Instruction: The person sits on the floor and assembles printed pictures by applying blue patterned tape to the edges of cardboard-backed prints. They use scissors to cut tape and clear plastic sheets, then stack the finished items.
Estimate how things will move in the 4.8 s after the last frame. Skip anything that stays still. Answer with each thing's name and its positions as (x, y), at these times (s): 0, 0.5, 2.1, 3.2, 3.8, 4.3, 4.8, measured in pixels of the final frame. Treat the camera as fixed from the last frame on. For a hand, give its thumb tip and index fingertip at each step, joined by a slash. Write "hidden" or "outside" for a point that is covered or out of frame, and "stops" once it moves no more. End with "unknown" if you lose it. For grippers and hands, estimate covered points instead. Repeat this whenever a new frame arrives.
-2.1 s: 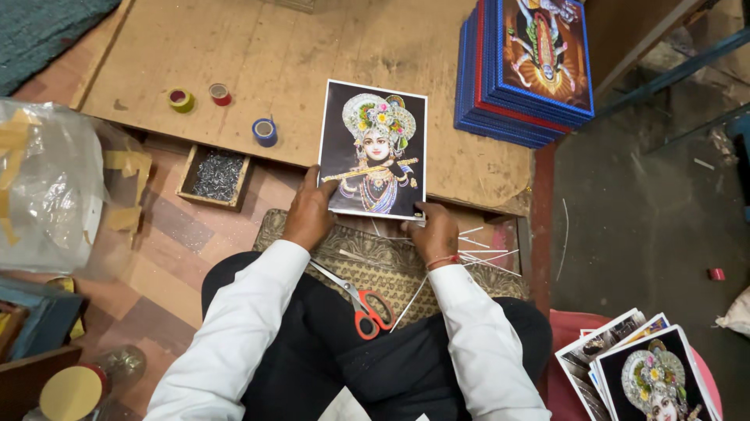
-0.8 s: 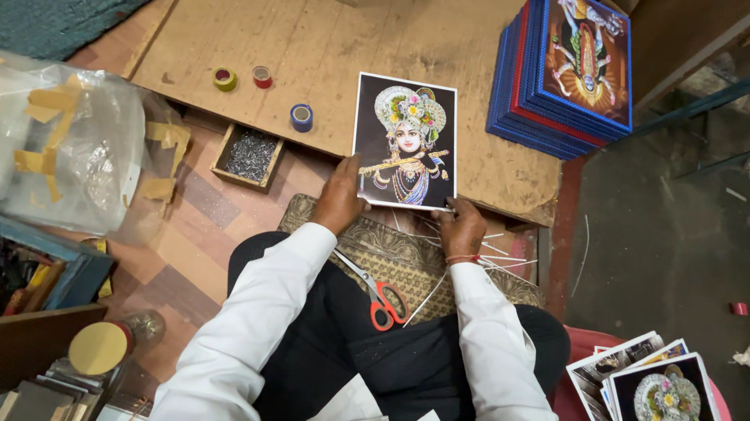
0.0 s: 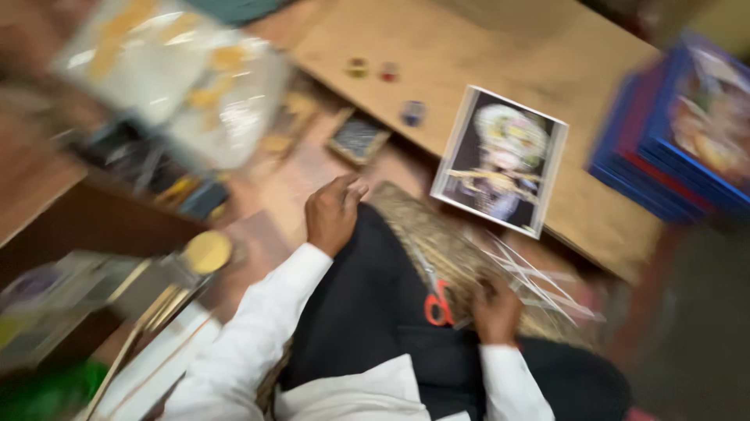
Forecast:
clear plastic sheet: hidden hidden hidden (664, 330) (555, 235) (485, 253) (447, 264)
left hand: (358, 192)/(354, 180) (276, 140)/(240, 105) (228, 109)/(216, 102) (585, 262)/(612, 256) (491, 294)/(497, 288) (471, 285)/(488, 280) (429, 267)/(439, 247)
right hand: (478, 286)/(482, 272) (474, 280)/(485, 270) (456, 278)/(464, 266) (570, 336)/(638, 305) (568, 313)/(582, 284) (523, 311)/(537, 281) (470, 297)/(471, 285)

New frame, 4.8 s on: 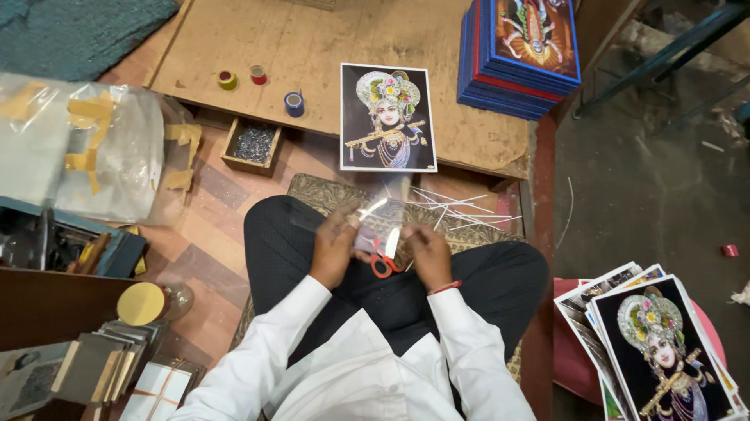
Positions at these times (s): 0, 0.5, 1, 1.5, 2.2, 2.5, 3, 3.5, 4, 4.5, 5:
clear plastic sheet: (373, 216) (334, 168) (327, 180) (334, 167) (336, 162) (339, 155) (341, 144) (351, 146) (351, 144) (352, 145) (355, 150)
orange-handled scissors: (377, 257) (378, 255) (396, 276) (394, 268) (396, 268) (396, 268) (396, 267) (401, 256) (401, 254) (403, 255) (407, 243)
left hand: (356, 222)/(359, 204) (334, 191)/(334, 166) (337, 188)/(337, 166) (346, 195)/(346, 173) (348, 196)/(348, 175) (350, 195)/(351, 173) (351, 194)/(353, 173) (360, 200)/(361, 179) (359, 199)/(362, 177) (362, 198)/(365, 178) (366, 205)/(369, 185)
right hand: (403, 237)/(401, 227) (371, 249)/(376, 246) (390, 308)/(383, 268) (387, 299)/(386, 265) (386, 301)/(388, 265) (384, 302)/(389, 267) (382, 301)/(390, 267) (392, 287)/(392, 255) (390, 284)/(395, 253) (392, 284)/(395, 255) (396, 272)/(396, 245)

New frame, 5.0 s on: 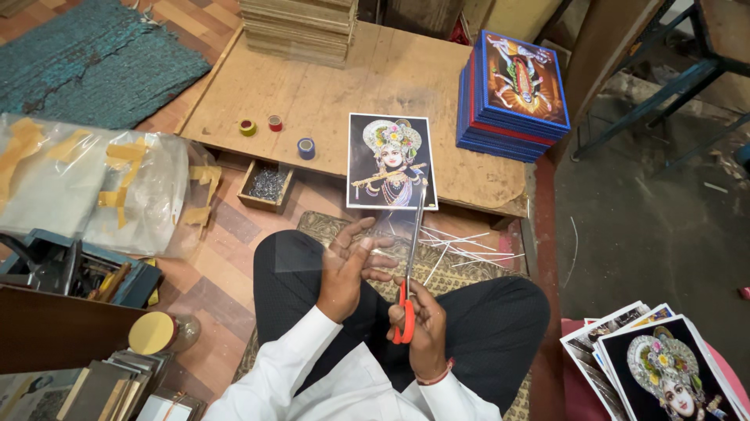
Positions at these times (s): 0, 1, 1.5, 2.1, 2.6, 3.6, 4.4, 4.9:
clear plastic sheet: (357, 189) (362, 193) (365, 190) (366, 200) (367, 200) (369, 209) (373, 226) (372, 233)
orange-handled scissors: (408, 278) (411, 274) (411, 274) (417, 264) (419, 264) (424, 260) (432, 251) (434, 249)
left hand: (367, 241)/(371, 221) (369, 245)/(374, 227) (370, 244)/(376, 225) (371, 250)/(378, 231) (371, 254)/(379, 234) (375, 259)/(383, 240) (377, 265)/(386, 246) (376, 266)/(386, 248)
right hand: (395, 305)/(396, 280) (397, 295)/(403, 268) (397, 295)/(403, 270) (401, 285)/(409, 259) (404, 284)/(408, 261) (408, 280)/(414, 255) (415, 270)/(422, 247) (416, 267)/(425, 244)

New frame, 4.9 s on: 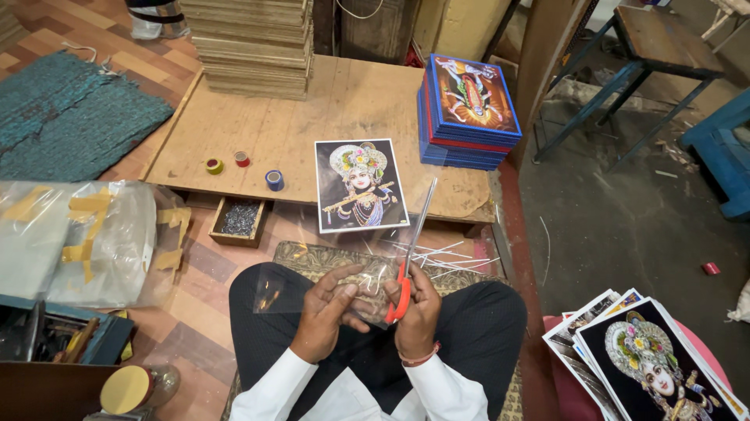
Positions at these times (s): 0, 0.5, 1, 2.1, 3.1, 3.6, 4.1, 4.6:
clear plastic sheet: (345, 255) (337, 265) (333, 271) hidden (349, 168) (357, 180) stops
orange-handled scissors: (407, 263) (412, 256) (416, 250) (410, 296) (359, 281) stops
left hand: (352, 287)/(360, 268) (352, 293)/(360, 272) (349, 296)/(357, 278) (321, 277)/(323, 263) (367, 201)/(365, 195) (345, 231)/(347, 211) (328, 230)/(325, 211) (321, 221)/(322, 216)
right hand: (390, 283)/(397, 259) (394, 276)/(402, 253) (397, 269)/(405, 247) (408, 292)/(414, 287) (391, 204)/(389, 194) (392, 203)/(394, 198) (398, 227)/(403, 209) (396, 221)/(398, 205)

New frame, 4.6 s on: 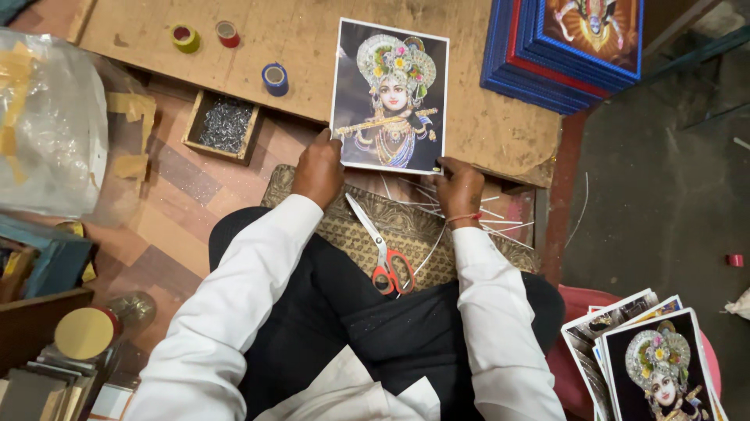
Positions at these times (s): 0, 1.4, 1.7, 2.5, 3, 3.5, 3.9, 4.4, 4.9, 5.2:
blue patterned tape roll: (275, 80) (275, 80) (275, 80) (347, 149) (396, 203) (393, 208) (385, 189) (298, 167) (305, 162) (306, 161)
left hand: (336, 161)/(338, 154) (341, 160)/(341, 146) (309, 104)/(284, 78) (367, 160)/(368, 150) (393, 218)/(391, 204) (391, 222)/(389, 213) (392, 203)/(376, 201) (329, 170)/(300, 171) (329, 158)/(320, 154) (330, 156)/(322, 153)
right hand: (432, 173)/(440, 153) (432, 167)/(442, 152) (437, 174)/(459, 151) (364, 242)/(366, 227) (446, 198)/(423, 190) (411, 207)/(408, 206) (399, 186)/(402, 187) (430, 169)/(432, 171) (437, 171)/(437, 174) (438, 169)/(439, 174)

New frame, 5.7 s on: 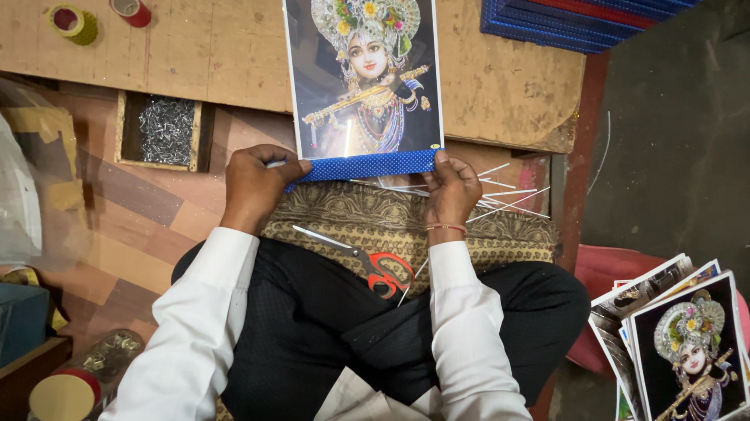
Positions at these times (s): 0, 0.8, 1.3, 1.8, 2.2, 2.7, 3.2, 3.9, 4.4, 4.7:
blue patterned tape roll: (279, 171) (282, 167) (283, 166) (285, 178) (285, 180) (285, 184) (286, 187) (297, 183) (304, 179) (304, 185)
left hand: (307, 167)/(297, 164) (306, 163)/(295, 163) (306, 162)/(296, 161) (308, 162)/(302, 159) (310, 160)/(306, 156) (310, 163)/(306, 159) (317, 161)/(307, 157) (299, 160)/(281, 119) (317, 170)/(321, 130) (320, 162)/(330, 127)
right hand: (443, 154)/(445, 159) (444, 151)/(446, 159) (443, 152)/(446, 160) (444, 150)/(452, 141) (430, 149)/(447, 133) (406, 181)/(417, 145) (411, 161)/(431, 135) (436, 155)/(426, 139) (373, 292)/(380, 272) (373, 280)/(380, 255)

